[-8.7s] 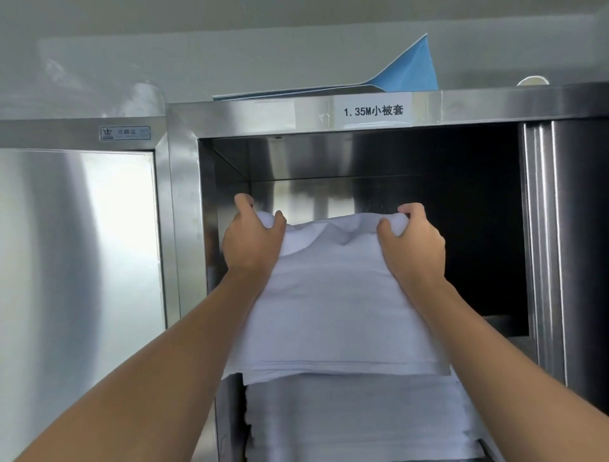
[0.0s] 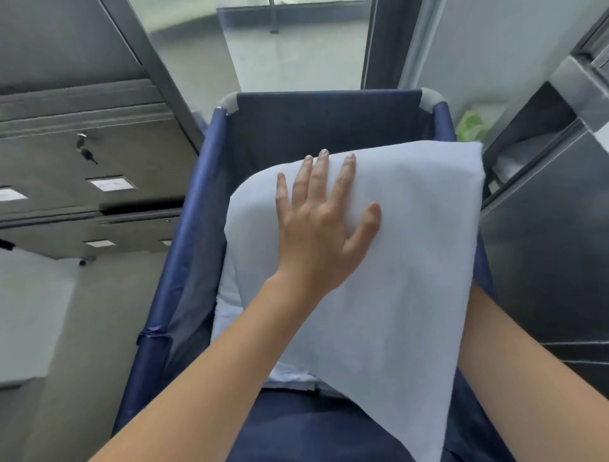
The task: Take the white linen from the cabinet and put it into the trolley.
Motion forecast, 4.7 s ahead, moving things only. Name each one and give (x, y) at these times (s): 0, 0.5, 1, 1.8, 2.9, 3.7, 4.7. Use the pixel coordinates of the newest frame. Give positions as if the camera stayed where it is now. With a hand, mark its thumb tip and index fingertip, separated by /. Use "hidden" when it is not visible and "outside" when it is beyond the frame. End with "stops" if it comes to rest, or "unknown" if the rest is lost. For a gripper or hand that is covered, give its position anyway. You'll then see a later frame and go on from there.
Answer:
folded white linen: (376, 267) (374, 293) (352, 315) (354, 300) (355, 302) (355, 254) (350, 279)
left hand: (368, 200)/(346, 157) (373, 253)/(360, 224) (363, 289)/(352, 262) (359, 234)/(354, 226) (365, 236)/(363, 227) (343, 186)/(341, 179) (348, 209)/(342, 191)

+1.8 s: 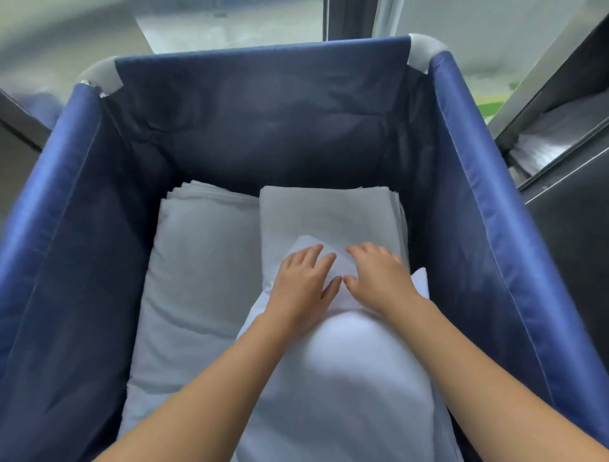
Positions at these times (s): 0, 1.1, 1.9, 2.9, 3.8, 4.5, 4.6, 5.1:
folded white linen: (338, 362) (339, 360) (333, 290) (330, 325) (330, 325) (330, 325) (330, 325) (330, 347)
left hand: (335, 277)/(327, 262) (345, 275)/(341, 259) (305, 199)/(301, 188) (315, 233)/(305, 205) (332, 368)/(318, 328) (330, 412)/(313, 367) (319, 412)/(300, 368) (293, 396)/(253, 359)
right hand: (343, 270)/(347, 245) (367, 296)/(372, 286) (345, 194)/(342, 185) (341, 244)/(360, 218) (348, 370)/(365, 323) (346, 417)/(367, 367) (355, 412)/(376, 363) (399, 393)/(420, 390)

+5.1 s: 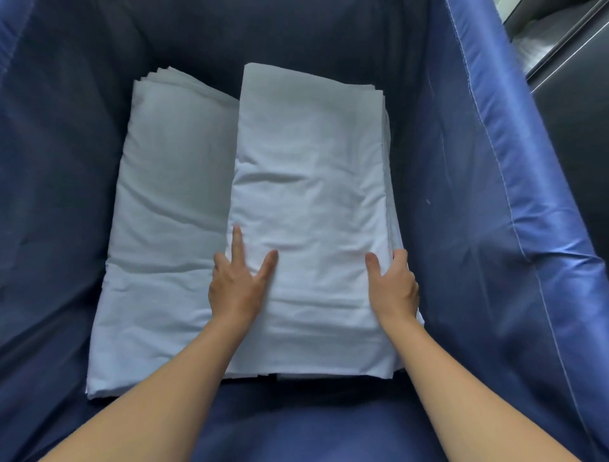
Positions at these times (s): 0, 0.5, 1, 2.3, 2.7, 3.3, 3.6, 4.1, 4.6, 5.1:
folded white linen: (311, 224) (327, 225) (367, 132) (367, 132) (367, 132) (367, 132) (367, 132) hidden hidden hidden
left hand: (275, 251)/(236, 224) (294, 263)/(264, 234) (306, 256)/(284, 223) unknown
right hand: (373, 253)/(392, 256) (382, 262)/(408, 243) (341, 255)/(366, 227) unknown

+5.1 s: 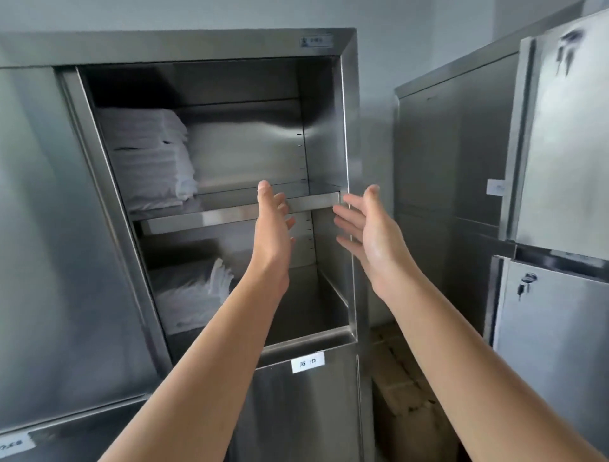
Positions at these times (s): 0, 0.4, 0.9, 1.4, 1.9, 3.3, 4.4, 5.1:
left hand: (265, 184)/(287, 192) (388, 174)/(401, 181) (536, 158)/(541, 166) (607, 151)/outside outside outside outside outside
right hand: (370, 186)/(343, 194) (535, 176)/(473, 187) outside outside outside unknown

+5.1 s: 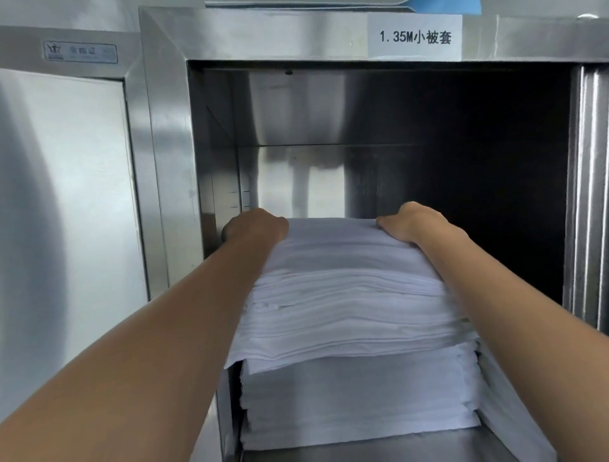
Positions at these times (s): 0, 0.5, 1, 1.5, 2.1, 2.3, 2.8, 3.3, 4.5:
folded white linen: (338, 250) (337, 250) (359, 257) (384, 283) (403, 322) (411, 351) (404, 359) (375, 346) (374, 445)
left hand: (274, 221)/(260, 227) (278, 227)/(262, 236) (282, 209)/(270, 229) (290, 211)/(276, 226) (289, 233)/(258, 251) (277, 244)/(252, 262) (275, 231)/(242, 247) (286, 224)/(254, 231) (186, 169)/(185, 175)
right hand: (378, 221)/(395, 231) (392, 219)/(406, 230) (417, 225)/(428, 240) (451, 229)/(466, 249) (474, 240)/(496, 262) (485, 253)/(503, 266) (476, 253)/(491, 268) (422, 224)/(430, 237) (551, 155)/(566, 136)

